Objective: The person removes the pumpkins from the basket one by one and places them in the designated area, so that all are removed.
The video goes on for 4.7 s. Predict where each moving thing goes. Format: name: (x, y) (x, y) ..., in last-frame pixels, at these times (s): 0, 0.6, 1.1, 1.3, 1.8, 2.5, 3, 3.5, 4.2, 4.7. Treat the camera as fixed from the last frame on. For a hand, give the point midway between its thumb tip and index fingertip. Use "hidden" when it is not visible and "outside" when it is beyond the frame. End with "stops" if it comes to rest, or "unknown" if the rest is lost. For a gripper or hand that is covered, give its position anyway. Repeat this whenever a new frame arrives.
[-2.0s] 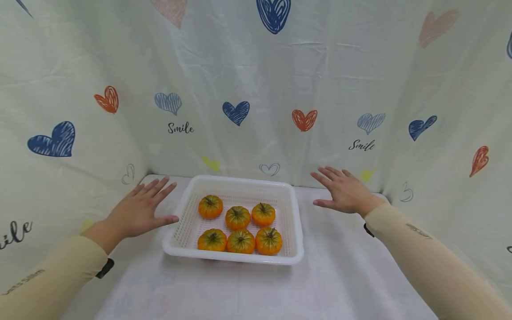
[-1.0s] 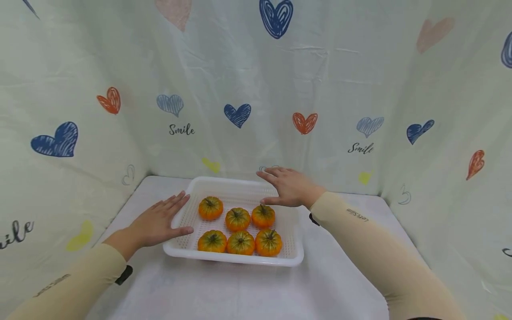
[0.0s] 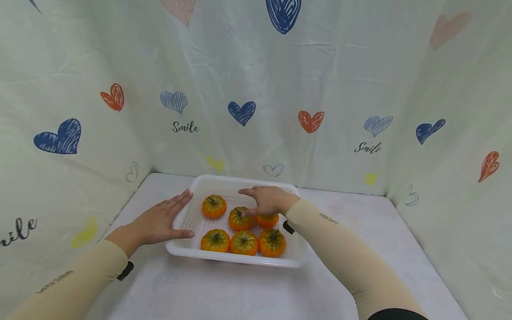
small orange pumpkin: (241, 220) (241, 220) (241, 219) (241, 219) (241, 220) (242, 219) (244, 207) (271, 182) (321, 192) (313, 206)
right hand: (237, 205) (238, 213) (237, 217) (237, 219) (236, 221) (237, 221) (240, 208) (268, 182) (319, 192) (312, 205)

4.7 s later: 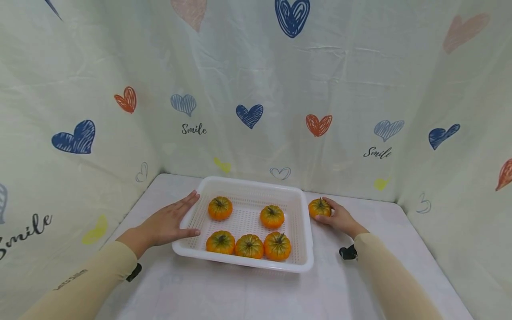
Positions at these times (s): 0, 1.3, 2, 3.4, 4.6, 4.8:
small orange pumpkin: (272, 217) (272, 217) (272, 217) (272, 217) (255, 218) (250, 218)
right hand: (319, 209) (319, 209) (322, 211) (260, 183) (247, 207) (245, 208)

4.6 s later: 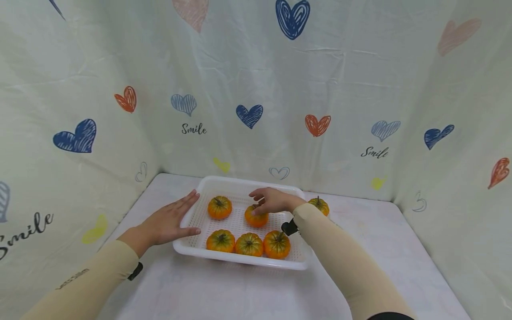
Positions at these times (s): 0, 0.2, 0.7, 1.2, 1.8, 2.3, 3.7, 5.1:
small orange pumpkin: (256, 216) (251, 217) (251, 217) (251, 217) (250, 218) (251, 217) (262, 201) (308, 192)
right hand: (247, 206) (245, 208) (247, 211) (247, 217) (245, 218) (245, 218) (256, 201) (306, 192)

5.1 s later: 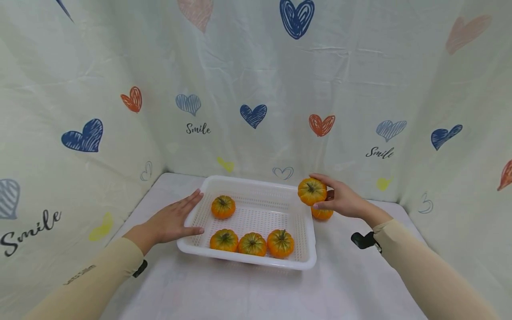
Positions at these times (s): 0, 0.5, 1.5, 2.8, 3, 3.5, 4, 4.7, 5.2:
small orange pumpkin: (312, 192) (329, 194) (351, 205) (345, 213) stops
right hand: (310, 192) (327, 194) (349, 205) (346, 213) stops

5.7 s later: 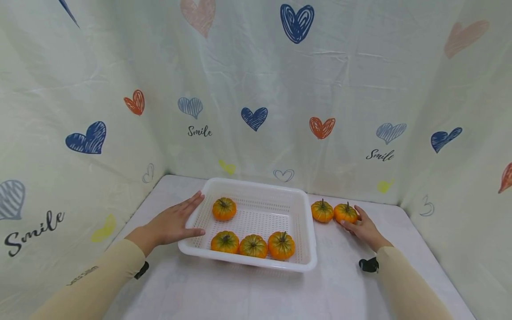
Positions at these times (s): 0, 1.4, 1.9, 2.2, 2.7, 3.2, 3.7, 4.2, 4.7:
right hand: (349, 215) (338, 174) (287, 175) (269, 179) (249, 185) (234, 193) (226, 204) (224, 208) (220, 213)

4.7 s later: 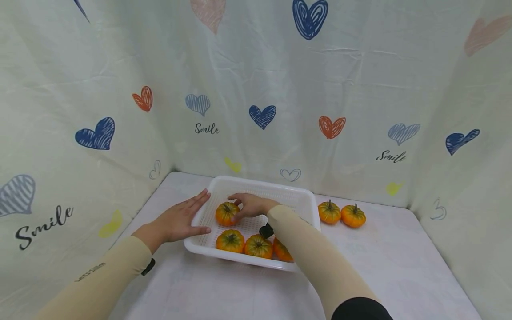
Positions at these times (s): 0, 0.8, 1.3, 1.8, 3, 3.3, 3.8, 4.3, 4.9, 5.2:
small orange pumpkin: (228, 214) (231, 215) (239, 207) (251, 202) (313, 196) (324, 200) (343, 206) (365, 208) (377, 212) (379, 214)
right hand: (226, 211) (226, 215) (234, 206) (246, 202) (310, 195) (321, 199) (341, 205) (364, 207) (377, 210) (380, 214)

